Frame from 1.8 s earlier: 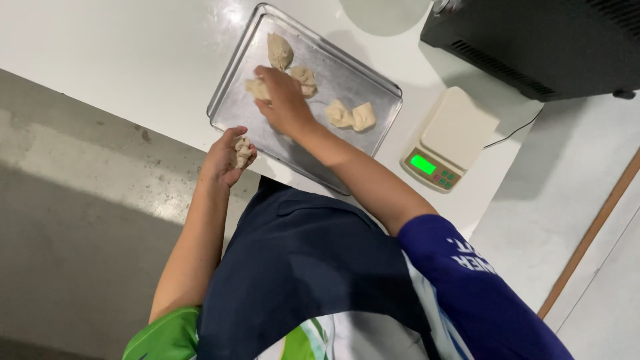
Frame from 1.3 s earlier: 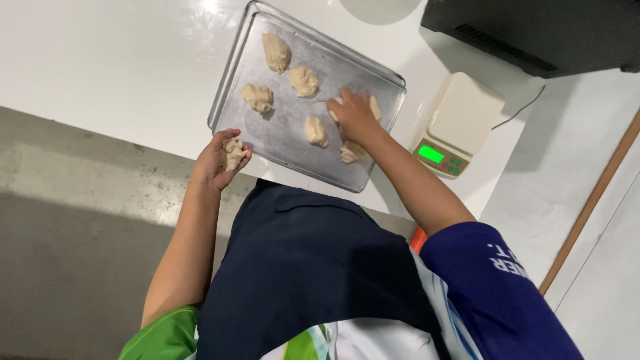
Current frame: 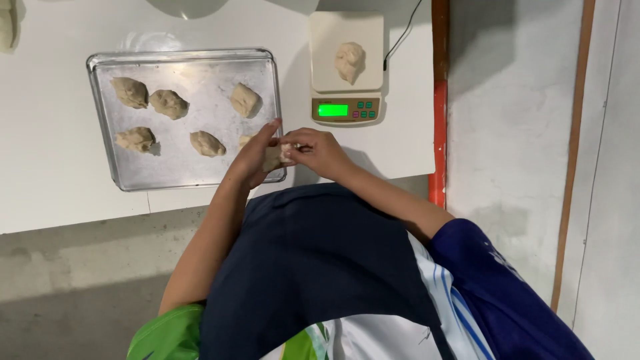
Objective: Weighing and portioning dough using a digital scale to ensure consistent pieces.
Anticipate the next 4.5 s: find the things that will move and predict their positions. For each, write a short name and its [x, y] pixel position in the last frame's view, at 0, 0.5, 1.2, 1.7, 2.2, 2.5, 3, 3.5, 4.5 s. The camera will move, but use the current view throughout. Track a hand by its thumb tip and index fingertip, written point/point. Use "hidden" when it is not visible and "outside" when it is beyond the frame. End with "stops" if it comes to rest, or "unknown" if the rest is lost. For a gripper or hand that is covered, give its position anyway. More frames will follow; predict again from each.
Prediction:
craggy dough piece: [349, 62] [349, 62] [349, 62] [349, 62] [349, 62] [343, 65] [180, 81] [191, 87] [191, 87]
squarish dough piece: [244, 100] [244, 100] [244, 100] [244, 100] [244, 100] [244, 100] [244, 100] [268, 107] [338, 57]
small dough scrap: [280, 155] [284, 158] [256, 146] [235, 151] [230, 155] [211, 169] [164, 202] [174, 187] [273, 138]
left hand: [273, 122]/[284, 120] [281, 146]/[289, 133] [247, 124]/[264, 123] [228, 130]/[243, 130] [221, 135]/[235, 133] [198, 151]/[212, 147] [147, 188]/[160, 179] [157, 171]/[171, 165] [265, 98]/[279, 96]
right hand: [288, 152]/[280, 140] [295, 151]/[291, 140] [357, 63]/[352, 56] [410, 52]/[413, 40] [377, 58]/[387, 40] [351, 67]/[357, 42] [218, 84]/[201, 52] [274, 117]/[268, 99] [278, 144]/[276, 125]

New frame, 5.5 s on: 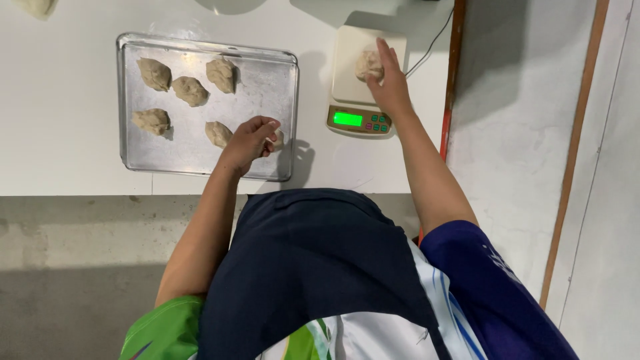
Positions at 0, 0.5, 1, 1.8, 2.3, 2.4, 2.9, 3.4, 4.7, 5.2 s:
squarish dough piece: [368, 66] [368, 66] [368, 66] [368, 66] [368, 66] [368, 66] [368, 66] [368, 66] [386, 70] [346, 78]
small dough scrap: [266, 143] [251, 146] [248, 146] hidden hidden hidden [277, 143] [272, 152] [224, 158] hidden
left hand: [275, 124]/[277, 128] [254, 124]/[262, 126] [252, 123]/[258, 125] [335, 99]/[338, 84] [326, 107]/[329, 105] [321, 116]/[327, 112] [290, 132]/[296, 122] [282, 141]/[286, 133] [217, 131]/[225, 134] [284, 178]/[290, 183]
right hand: [374, 75]/[376, 43] [455, 75]/[456, 62] [403, 73]/[408, 56] [392, 67]/[388, 69] [400, 59]/[399, 54] [402, 50]/[398, 44] [424, 67]/[431, 35] [375, 40]/[379, 34] [386, 70]/[404, 48] unknown

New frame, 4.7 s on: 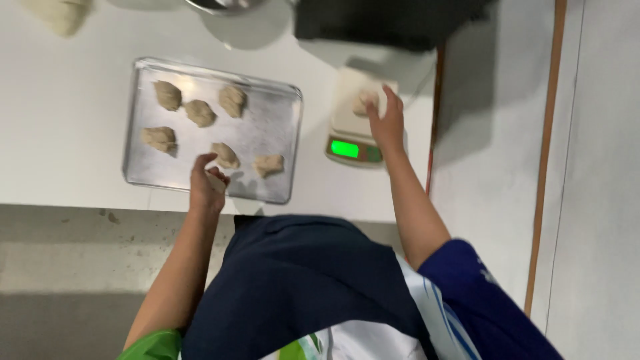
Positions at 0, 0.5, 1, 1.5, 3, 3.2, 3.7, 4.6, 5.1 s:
squarish dough piece: [366, 103] [333, 109] [292, 117] [240, 126] stops
small dough scrap: [216, 181] hidden hidden hidden [260, 195] [259, 198] [267, 187] [269, 204] [228, 199]
left hand: [211, 155]/[218, 159] [274, 202]/[280, 207] [275, 214]/[281, 213] [216, 181]/[225, 179] [252, 154]/[281, 164] [247, 159]/[275, 166] [256, 159]/[276, 165] [274, 201]/[277, 197] [235, 173]/[237, 189]

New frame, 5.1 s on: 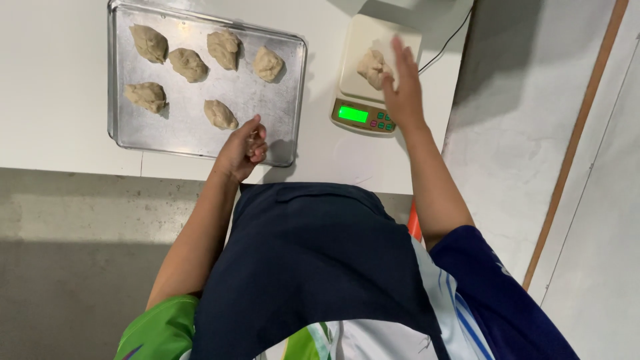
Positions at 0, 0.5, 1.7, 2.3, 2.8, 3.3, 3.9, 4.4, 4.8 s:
squarish dough piece: [267, 64] [267, 64] [280, 57] [293, 55] [289, 56] [291, 58] [291, 58] [297, 63] [307, 66]
small dough scrap: [250, 146] [235, 132] hidden hidden hidden hidden hidden hidden hidden
left hand: [258, 119]/[259, 136] [237, 113]/[243, 106] [281, 75]/[279, 61] [287, 67]/[290, 55] [283, 73]/[289, 52] [288, 103]/[280, 87] [282, 102]/[278, 91] [294, 69]/[296, 54] [291, 73]/[298, 58]
right hand: [387, 73]/[396, 44] [442, 81]/[447, 62] [295, 66]/[295, 55] [354, 46]/[355, 45] [398, 78]/[397, 67] [435, 75]/[429, 69] [379, 70]/[379, 56] [299, 62]/[299, 58] [368, 69]/[372, 67]

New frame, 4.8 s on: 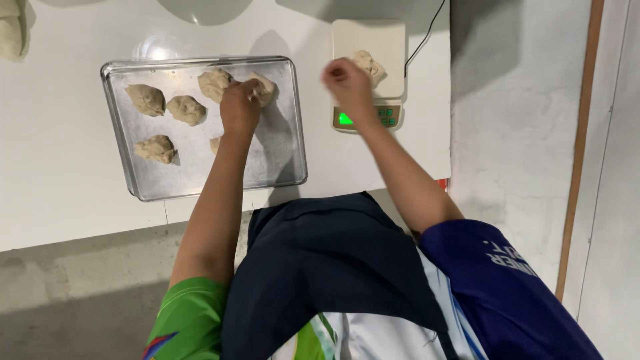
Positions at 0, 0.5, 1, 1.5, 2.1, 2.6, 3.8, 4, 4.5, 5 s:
squarish dough piece: [261, 89] [221, 95] stops
ragged dough piece: [369, 67] [369, 67] [256, 109] [223, 138] stops
oblong dough piece: [215, 145] [215, 145] [215, 145] [197, 143] [342, 80] [334, 68] [321, 74] [327, 73] stops
small dough scrap: hidden hidden hidden [168, 181] [201, 157] [226, 148] hidden hidden hidden hidden
left hand: [253, 96]/[256, 81] [236, 119]/[230, 105] [182, 157]/[176, 149] [145, 160]/[155, 156] [175, 126]/[209, 122] [193, 112]/[227, 97] [162, 117]/[217, 103] [177, 114]/[226, 105] [139, 125]/[179, 112] [111, 152]/[135, 139]
right hand: [324, 77]/[327, 74] [373, 70]/[375, 52] [277, 108]/[268, 89] [207, 153]/[192, 133] [345, 84]/[347, 61] [229, 164]/[217, 130] [320, 75]/[313, 51] [342, 83]/[333, 58] [390, 72]/[396, 34] [330, 76]/[343, 40]

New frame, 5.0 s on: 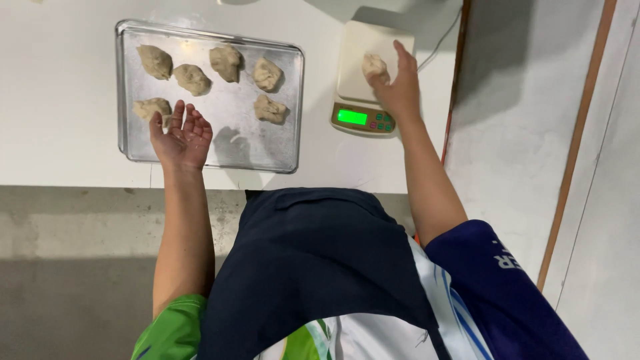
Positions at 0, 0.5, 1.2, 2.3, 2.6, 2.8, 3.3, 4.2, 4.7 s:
metal baking tray: [210, 97] [210, 97] [256, 105] [215, 134] [191, 138] [177, 134] [139, 111] stops
oval dough piece: [155, 61] [155, 61] [155, 61] [155, 61] [155, 61] [155, 61] [7, 93] outside outside
round dough piece: [192, 79] [192, 79] [192, 79] [192, 79] [192, 79] [192, 79] [192, 79] [13, 68] outside
craggy dough piece: [225, 62] [225, 62] [225, 62] [225, 62] [225, 62] [225, 62] [66, 73] outside outside
squarish dough piece: [267, 74] [267, 74] [267, 74] [267, 74] [267, 74] [267, 74] [267, 74] [117, 54] [108, 22]
oblong dough piece: [375, 68] [277, 99] [201, 133] stops
left hand: [155, 112]/[180, 104] [194, 114]/[204, 106] [177, 136]/[172, 123] [117, 151]/[131, 160] [90, 162]/[100, 167] [74, 167]/[77, 172] [96, 100]/[78, 75] [86, 91]/[77, 60] [52, 95]/[35, 70]
right hand: [379, 73]/[399, 41] [271, 113]/[267, 81] [345, 123]/[351, 116] [298, 117]/[292, 120] [271, 116]/[271, 124] [261, 117]/[268, 122] [155, 91]/[147, 62] [156, 76]/[157, 55] [143, 37]/[151, 7]

